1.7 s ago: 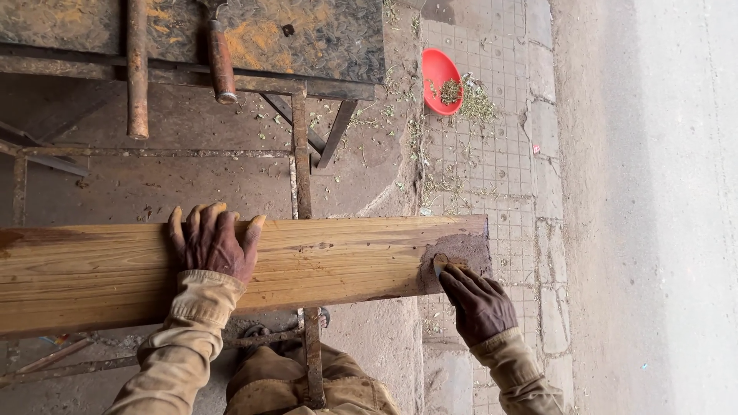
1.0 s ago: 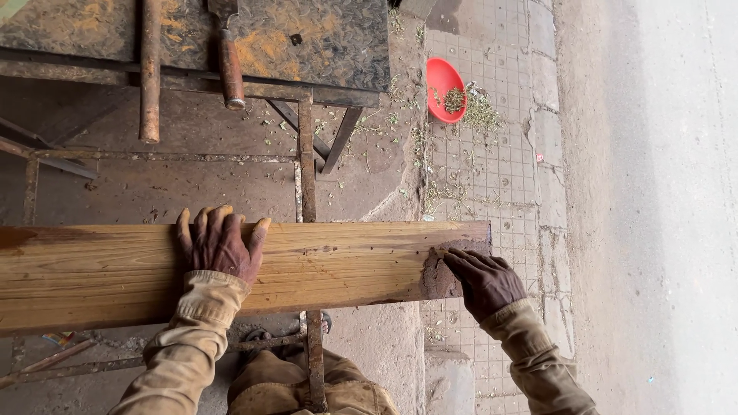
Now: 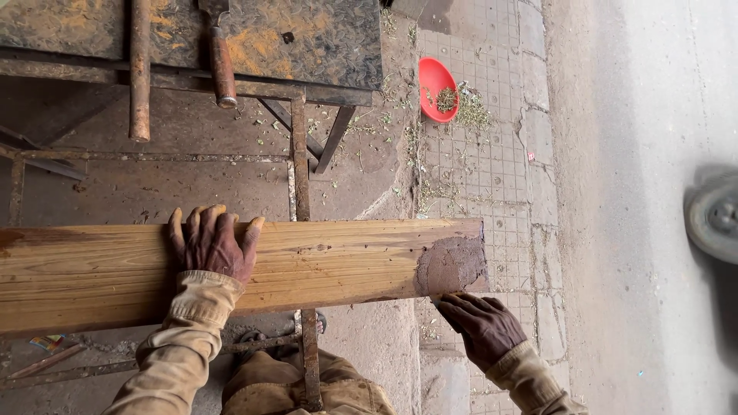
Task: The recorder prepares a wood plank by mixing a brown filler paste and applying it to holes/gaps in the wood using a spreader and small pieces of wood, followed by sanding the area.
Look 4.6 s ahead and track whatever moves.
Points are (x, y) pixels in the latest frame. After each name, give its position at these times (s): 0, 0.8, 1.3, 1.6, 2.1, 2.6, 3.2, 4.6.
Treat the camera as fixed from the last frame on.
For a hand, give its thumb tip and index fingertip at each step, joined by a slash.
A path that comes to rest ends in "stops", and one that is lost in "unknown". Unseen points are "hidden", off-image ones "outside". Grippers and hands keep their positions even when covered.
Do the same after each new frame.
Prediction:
flat rectangular putty spreader: (443, 300) (453, 263) (446, 269) (437, 269) (421, 277) (484, 264) (449, 263) (482, 278)
right hand: (458, 317)/(440, 299) (454, 260)/(452, 252) (444, 265)/(440, 259) (434, 263)/(429, 268) (416, 275)/(415, 280) (488, 273)/(479, 257) (462, 272)/(449, 255) (478, 286)/(471, 275)

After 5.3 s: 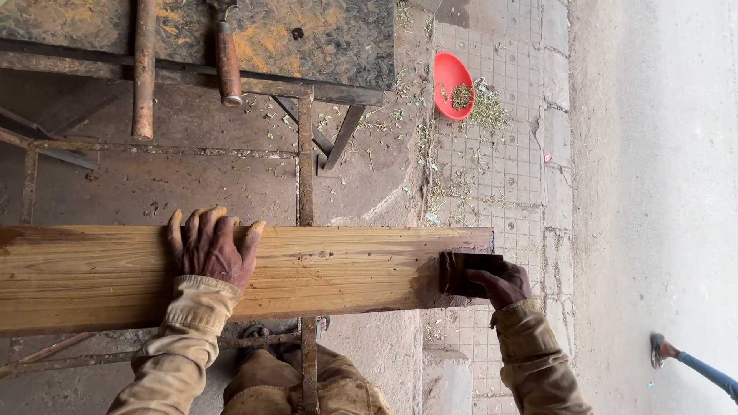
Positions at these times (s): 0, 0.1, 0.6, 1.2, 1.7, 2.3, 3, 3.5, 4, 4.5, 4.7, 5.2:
flat rectangular putty spreader: (467, 272) (470, 272) (482, 271) (515, 271) (481, 284) (492, 279) (472, 289) (470, 304) (487, 278) (479, 295) (497, 292) (515, 268)
right hand: (471, 273)/(471, 267) (475, 273)/(476, 267) (486, 270)/(486, 266) (516, 273)/(520, 269) (491, 285)/(489, 277) (500, 286)/(498, 271) (486, 300)/(464, 290) (478, 315)/(463, 305) (501, 287)/(485, 274) (490, 302)/(476, 293) (502, 298)/(489, 286) (518, 268)/(513, 258)

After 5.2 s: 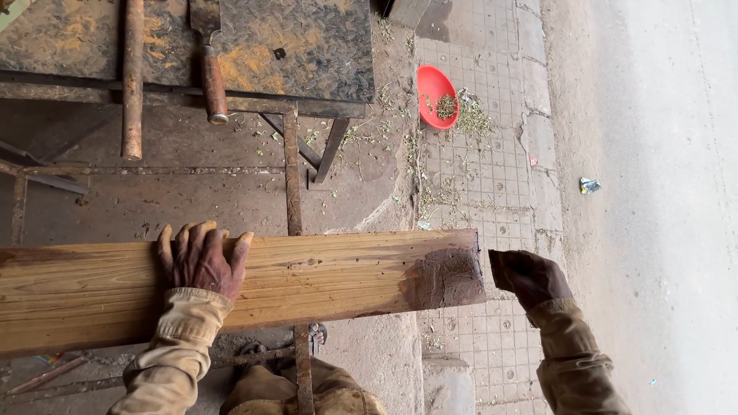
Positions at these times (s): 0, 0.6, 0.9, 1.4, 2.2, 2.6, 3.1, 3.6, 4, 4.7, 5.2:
flat rectangular putty spreader: (503, 270) (491, 278) (496, 281) (495, 283) (464, 281) (458, 278) (489, 283) (474, 283) (453, 285) (450, 297) (432, 277)
right hand: (505, 270)/(500, 260) (493, 275)/(486, 265) (500, 276)/(497, 268) (500, 279)/(500, 273) (463, 276)/(463, 272) (463, 278)/(467, 279) (493, 278)/(491, 275) (480, 282)/(481, 276) (454, 281)/(453, 278) (449, 303)/(438, 289) (446, 289)/(427, 275)

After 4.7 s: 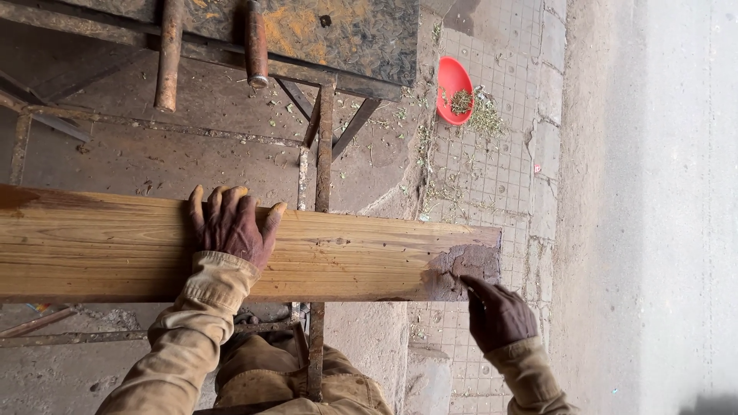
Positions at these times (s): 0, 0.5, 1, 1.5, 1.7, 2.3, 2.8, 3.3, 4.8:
flat rectangular putty spreader: (470, 285) (455, 263) (456, 292) (479, 259) (471, 250) (459, 278) (456, 292) (498, 274) (381, 265)
left hand: (282, 209)/(253, 209) (281, 209)/(252, 207) (280, 208)/(252, 203) (280, 207)/(252, 202) (280, 205)/(253, 200) (279, 204)/(251, 199) (279, 202)/(250, 199) (285, 201)/(256, 195) (271, 174)/(245, 174)
right hand: (469, 291)/(458, 276) (469, 276)/(451, 261) (467, 307)/(448, 289) (487, 267)/(478, 254) (479, 260)/(466, 244) (471, 290)/(451, 276) (464, 303)/(449, 292) (502, 275)/(498, 262) (362, 295)/(369, 266)

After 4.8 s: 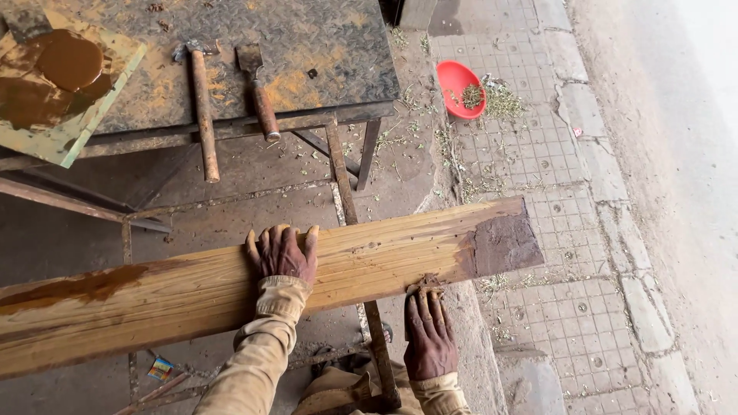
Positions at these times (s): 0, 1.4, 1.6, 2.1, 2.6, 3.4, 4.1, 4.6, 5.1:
flat rectangular putty spreader: (424, 294) (470, 342) (521, 318) (508, 274) (511, 264) (507, 252) (501, 257) (527, 254) (529, 262)
right hand: (414, 326)/(414, 296) (475, 342)/(477, 333) (522, 320)/(525, 311) (514, 271)/(516, 270) (519, 265)/(517, 257) (513, 252)/(513, 244) (516, 254)/(519, 246) (528, 256)/(530, 252) (533, 264)/(531, 261)

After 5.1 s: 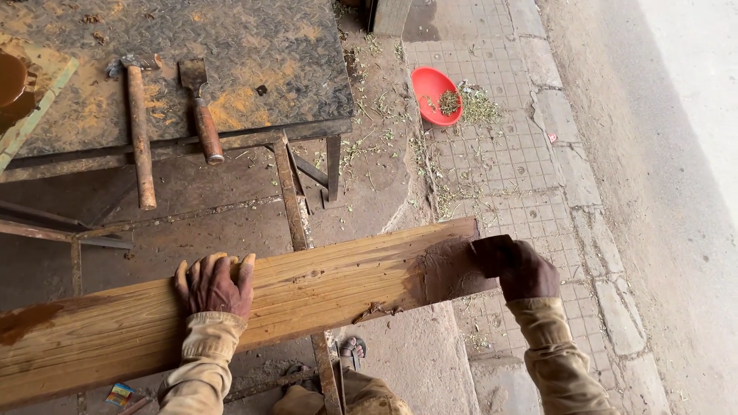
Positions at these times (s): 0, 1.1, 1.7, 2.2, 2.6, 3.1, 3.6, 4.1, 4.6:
flat rectangular putty spreader: (491, 256) (477, 268) (500, 265) (443, 289) (437, 287) (443, 283) (469, 259) (426, 269) (427, 267)
left hand: (252, 262)/(234, 265) (252, 259)/(233, 262) (251, 259)/(233, 262) (250, 256)/(231, 259) (249, 254)/(230, 258) (247, 255)/(229, 259) (244, 258)/(225, 261) stops
right hand: (495, 258)/(494, 254) (479, 271)/(489, 269) (496, 270)/(502, 274) (455, 298)/(454, 279) (449, 295)/(449, 275) (444, 298)/(444, 277) (467, 276)/(468, 256) (440, 280)/(441, 260) (437, 274)/(435, 253)

